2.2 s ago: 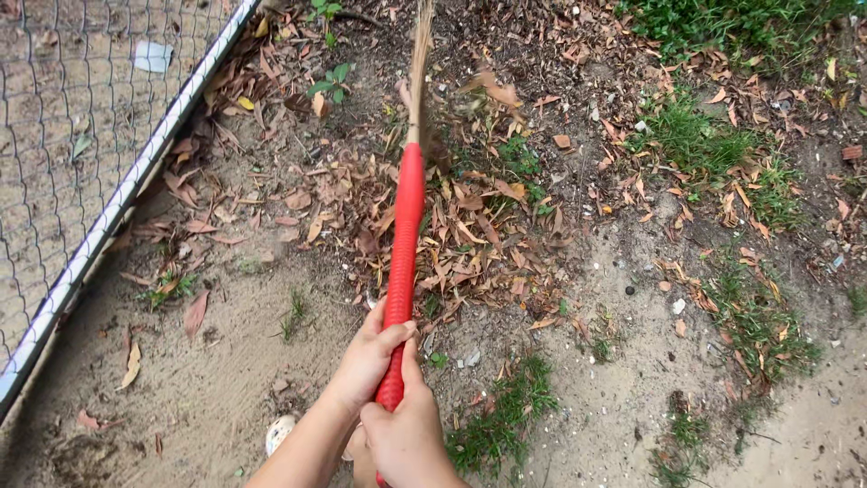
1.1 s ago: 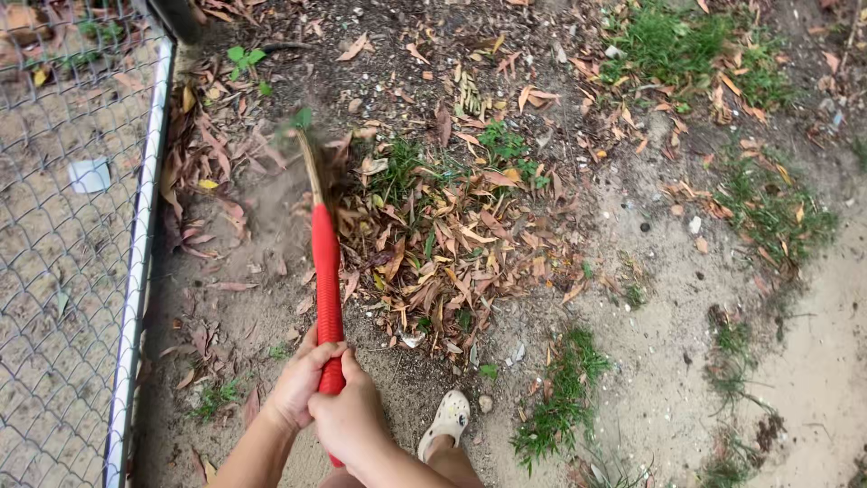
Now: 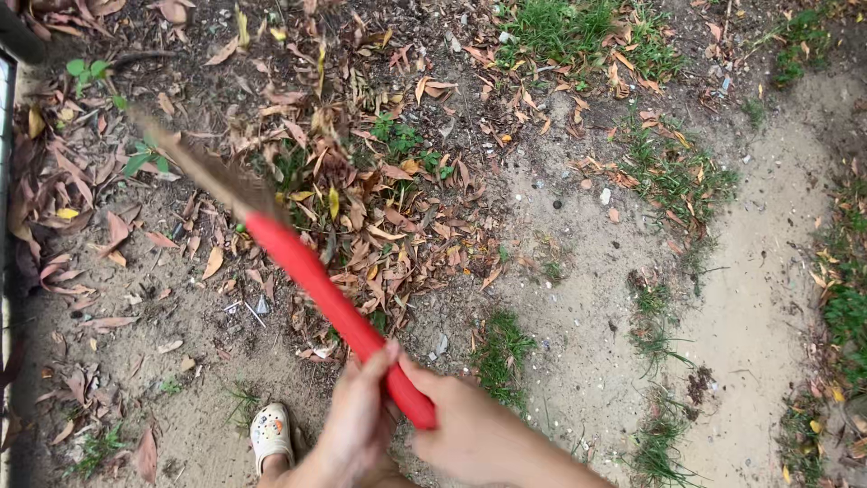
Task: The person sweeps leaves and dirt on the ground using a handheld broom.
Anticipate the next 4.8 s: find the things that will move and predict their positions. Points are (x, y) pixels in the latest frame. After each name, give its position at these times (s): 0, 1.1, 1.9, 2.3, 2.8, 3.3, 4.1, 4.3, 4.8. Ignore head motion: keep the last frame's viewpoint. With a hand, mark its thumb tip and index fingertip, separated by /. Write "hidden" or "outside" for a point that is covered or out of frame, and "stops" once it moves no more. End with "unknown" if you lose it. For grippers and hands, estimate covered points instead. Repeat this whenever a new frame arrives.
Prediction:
red-handled straw broom: (287, 253) (368, 363) (472, 230) (454, 314) (523, 202) (510, 212) (562, 142) (521, 90) (599, 71)
left hand: (388, 345)/(388, 349) (448, 402)/(442, 401) (521, 346)/(501, 332) (461, 363)/(459, 365) (522, 292)/(512, 283) (500, 266)/(494, 274) (543, 187)/(542, 195) (523, 152)/(517, 155) (594, 125)/(587, 127)
right hand: (422, 434)/(406, 347) (501, 482)/(465, 428) (509, 444)/(511, 382) (467, 427)/(455, 387) (508, 378)/(511, 314) (501, 278)/(495, 262) (569, 156)/(569, 156) (574, 139)/(548, 122) (610, 130)/(608, 110)

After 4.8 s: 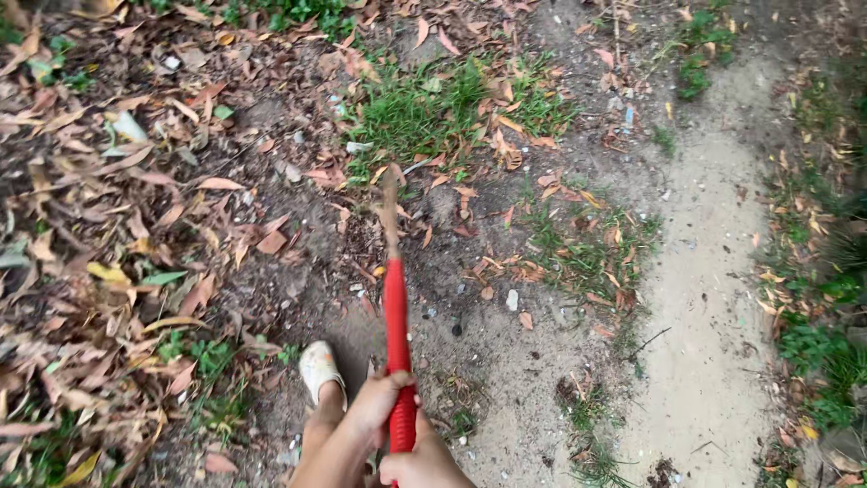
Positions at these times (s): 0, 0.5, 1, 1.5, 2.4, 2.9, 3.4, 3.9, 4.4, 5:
red-handled straw broom: (396, 305) (220, 228) (257, 190) (179, 154) (174, 350) outside (61, 247) outside (31, 83) (118, 134)
left hand: (407, 378)/(404, 369) (291, 294)/(267, 285) (290, 247)/(261, 253) (263, 177)/(243, 184) (252, 328)/(261, 333) (68, 184)/(61, 197) (178, 240)/(187, 247) (141, 193)/(147, 203) (153, 105)/(159, 114) (208, 119)/(222, 124)
right hand: (388, 470)/(404, 388) (306, 353)/(286, 295) (269, 273)/(244, 252) (299, 183)/(260, 202) (266, 315)/(264, 315) (147, 228)/(129, 208) (200, 277)/(201, 274) (150, 177)/(142, 184) (183, 141)/(172, 133) (196, 70)/(212, 93)

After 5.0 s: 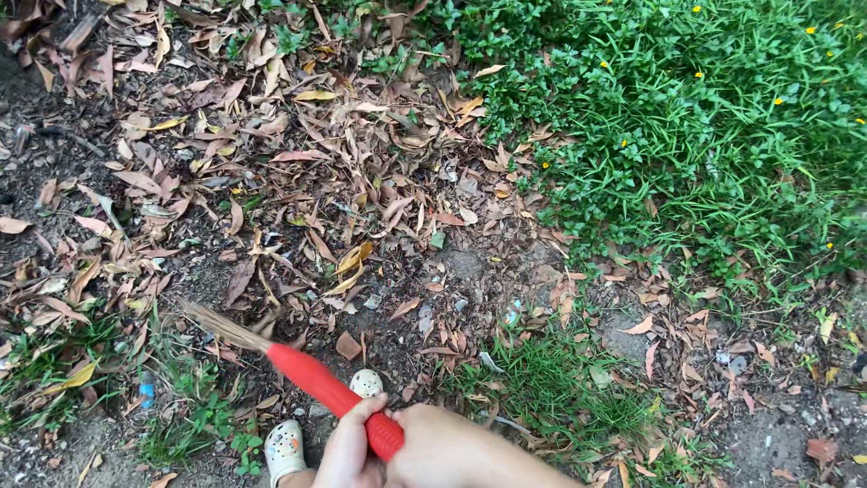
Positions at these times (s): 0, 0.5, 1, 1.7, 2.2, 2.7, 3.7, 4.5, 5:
red-handled straw broom: (305, 371) (382, 179) (51, 388) outside outside outside outside outside outside
left hand: (381, 395)/(387, 404) (419, 310)/(409, 303) (155, 405)/(174, 413) outside/(0, 341) outside outside/(21, 216) outside outside outside
right hand: (394, 469)/(390, 459) (389, 402)/(432, 330) (119, 487)/(155, 469) outside outside outside/(28, 249) outside outside outside

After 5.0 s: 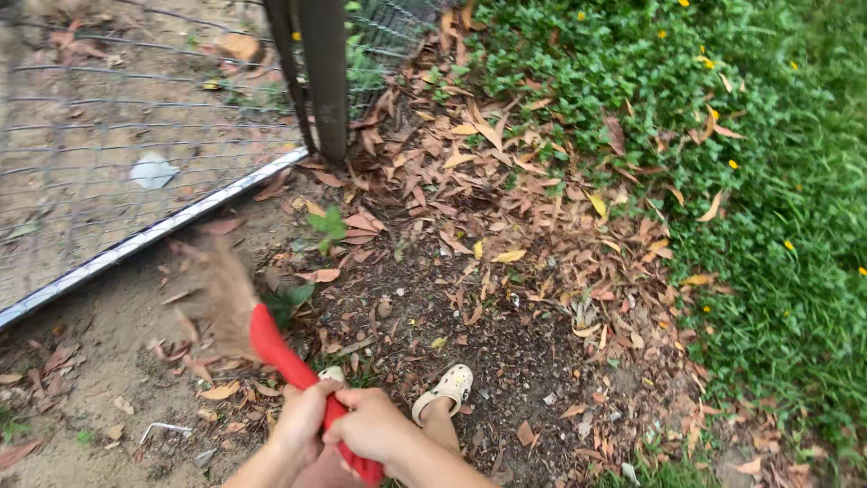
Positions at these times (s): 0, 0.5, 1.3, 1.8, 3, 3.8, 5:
red-handled straw broom: (271, 346) (615, 245) (497, 236) (653, 150) (717, 284) (789, 298) (812, 401)
left hand: (334, 381)/(319, 376) (584, 344)/(572, 302) (498, 288)/(489, 286) (640, 244)/(618, 221) (743, 351)/(731, 353) (801, 409)/(785, 403) (824, 463)/(808, 461)
right hand: (322, 442)/(317, 422) (540, 383)/(576, 346) (520, 316)/(515, 301) (607, 288)/(626, 258) (807, 421)/(775, 376) (764, 482)/(811, 437) outside

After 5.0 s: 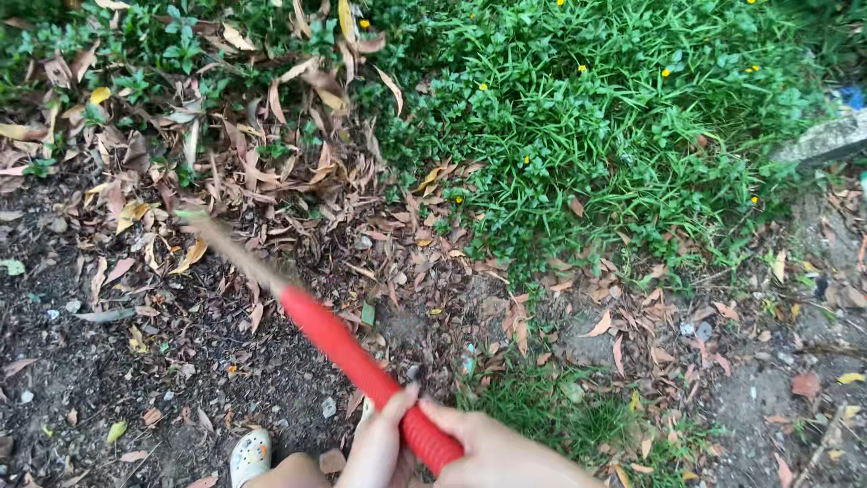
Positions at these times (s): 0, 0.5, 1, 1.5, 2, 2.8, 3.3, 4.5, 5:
red-handled straw broom: (322, 328) (392, 209) outside outside outside hidden hidden hidden hidden
left hand: (407, 389)/(405, 392) (414, 314)/(410, 316) (167, 462)/(181, 466) outside outside outside unknown
right hand: outside/(413, 409) (395, 405)/(427, 321) outside outside outside unknown

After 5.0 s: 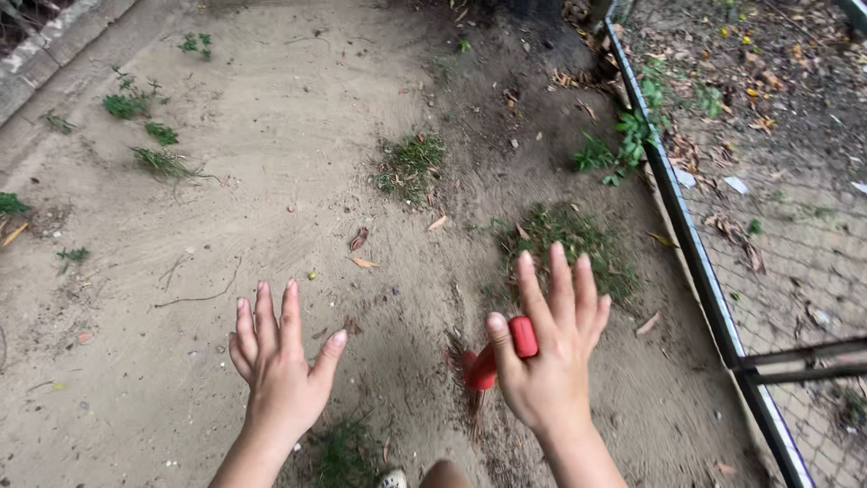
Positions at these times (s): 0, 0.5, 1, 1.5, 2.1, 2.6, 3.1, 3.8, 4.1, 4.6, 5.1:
red-handled straw broom: (493, 361) (424, 91) outside outside outside outside outside outside outside outside outside
left hand: (338, 331)/(284, 280) (344, 151)/(303, 120) (343, 48)/(310, 20) outside outside outside outside outside outside outside outside
right hand: (492, 316)/(523, 255) (427, 73)/(439, 29) outside outside outside outside outside outside outside outside outside

